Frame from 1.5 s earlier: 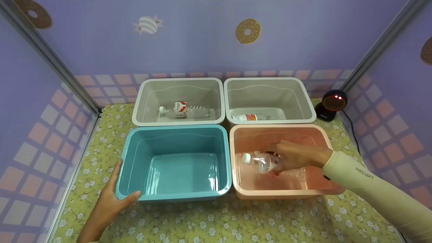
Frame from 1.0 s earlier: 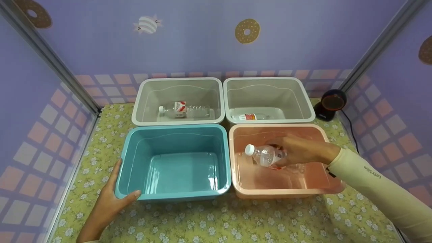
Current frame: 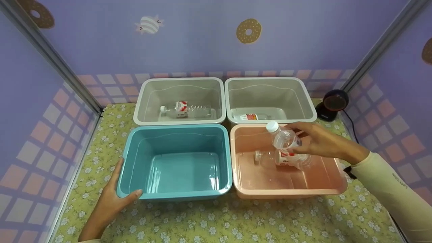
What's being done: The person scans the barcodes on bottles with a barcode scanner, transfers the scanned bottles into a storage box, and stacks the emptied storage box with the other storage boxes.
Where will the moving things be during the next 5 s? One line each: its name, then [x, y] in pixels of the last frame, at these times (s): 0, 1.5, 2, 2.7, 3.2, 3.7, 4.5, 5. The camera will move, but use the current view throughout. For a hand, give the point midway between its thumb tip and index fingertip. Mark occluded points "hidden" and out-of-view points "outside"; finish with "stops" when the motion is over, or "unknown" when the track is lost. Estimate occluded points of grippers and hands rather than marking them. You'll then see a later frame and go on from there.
clear water bottle with red and white label: [290, 144] [321, 120] [329, 111] [345, 106] [345, 108] [347, 110] [344, 115] [342, 120]
right hand: [282, 138] [321, 112] [333, 102] [347, 96] [347, 98] [349, 101] [345, 106] [341, 111]

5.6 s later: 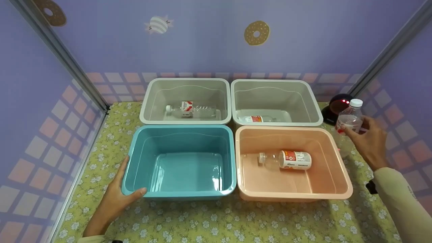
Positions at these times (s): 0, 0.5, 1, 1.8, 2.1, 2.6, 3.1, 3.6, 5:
clear water bottle with red and white label: [349, 128] [352, 128] [351, 128] [352, 125] [353, 122] [354, 118] [355, 112] [350, 108] [332, 104]
right hand: [348, 119] [350, 120] [349, 121] [350, 120] [352, 117] [353, 111] [354, 105] [349, 101] [331, 97]

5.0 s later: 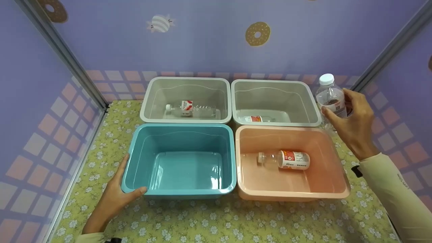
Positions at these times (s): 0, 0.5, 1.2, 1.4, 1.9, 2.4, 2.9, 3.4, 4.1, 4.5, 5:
clear water bottle with red and white label: [331, 105] [324, 102] [312, 97] [307, 96] [294, 97] [286, 95] [273, 93] [261, 89] [248, 90] [240, 89] [229, 89]
right hand: [330, 98] [323, 95] [309, 90] [304, 90] [291, 90] [281, 88] [269, 88] [257, 85] [244, 86] [235, 86] [225, 86]

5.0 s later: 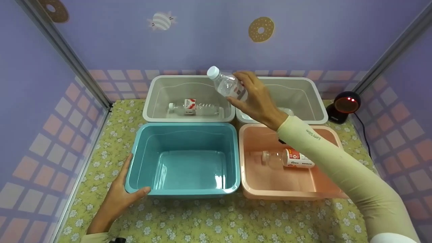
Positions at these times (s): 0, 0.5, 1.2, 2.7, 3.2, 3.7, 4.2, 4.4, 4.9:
clear water bottle with red and white label: [232, 87] [224, 87] [208, 90] [194, 106] [192, 109] [181, 116] hidden hidden hidden
right hand: [228, 84] [220, 84] [205, 87] [191, 103] [190, 107] [193, 107] [205, 108] [208, 110] [219, 114]

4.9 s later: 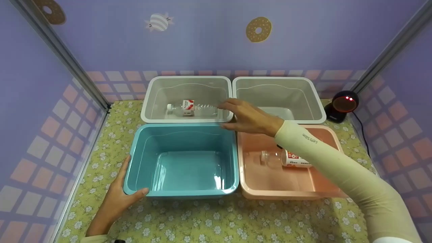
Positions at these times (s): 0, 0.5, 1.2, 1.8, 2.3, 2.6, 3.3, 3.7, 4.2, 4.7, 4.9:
right hand: [217, 115] [230, 121] [247, 134] [256, 143] [261, 151] [264, 152] [273, 155] [274, 154] [277, 156] [276, 157] [274, 154]

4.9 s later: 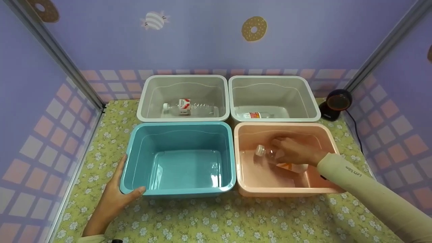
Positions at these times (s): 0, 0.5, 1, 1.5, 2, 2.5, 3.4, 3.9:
clear bottle with white label and orange V: [281, 159] [279, 154] [278, 153] [276, 148] [280, 141] [284, 136] [298, 124] [308, 117]
right hand: [270, 152] [267, 143] [268, 140] [272, 136] [278, 130] [285, 125] [300, 114] [312, 108]

